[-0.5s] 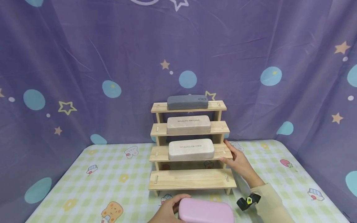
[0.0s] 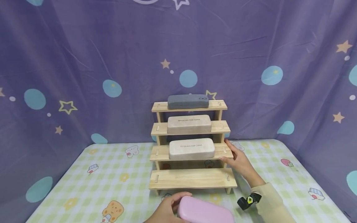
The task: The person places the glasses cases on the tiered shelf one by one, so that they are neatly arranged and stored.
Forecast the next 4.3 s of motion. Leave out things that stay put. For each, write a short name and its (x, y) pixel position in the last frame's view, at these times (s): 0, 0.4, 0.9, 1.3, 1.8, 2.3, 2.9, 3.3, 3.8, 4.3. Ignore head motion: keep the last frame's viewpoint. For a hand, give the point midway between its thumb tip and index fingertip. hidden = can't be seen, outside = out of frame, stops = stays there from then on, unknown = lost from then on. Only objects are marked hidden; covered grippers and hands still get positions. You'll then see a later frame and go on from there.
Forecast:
pink glasses case: (206, 211) (200, 202) (195, 183) (195, 179) (196, 177) stops
left hand: (187, 206) (180, 195) (175, 179) (178, 176) (179, 175) (175, 174) (173, 174) (172, 174) (171, 173) (164, 174)

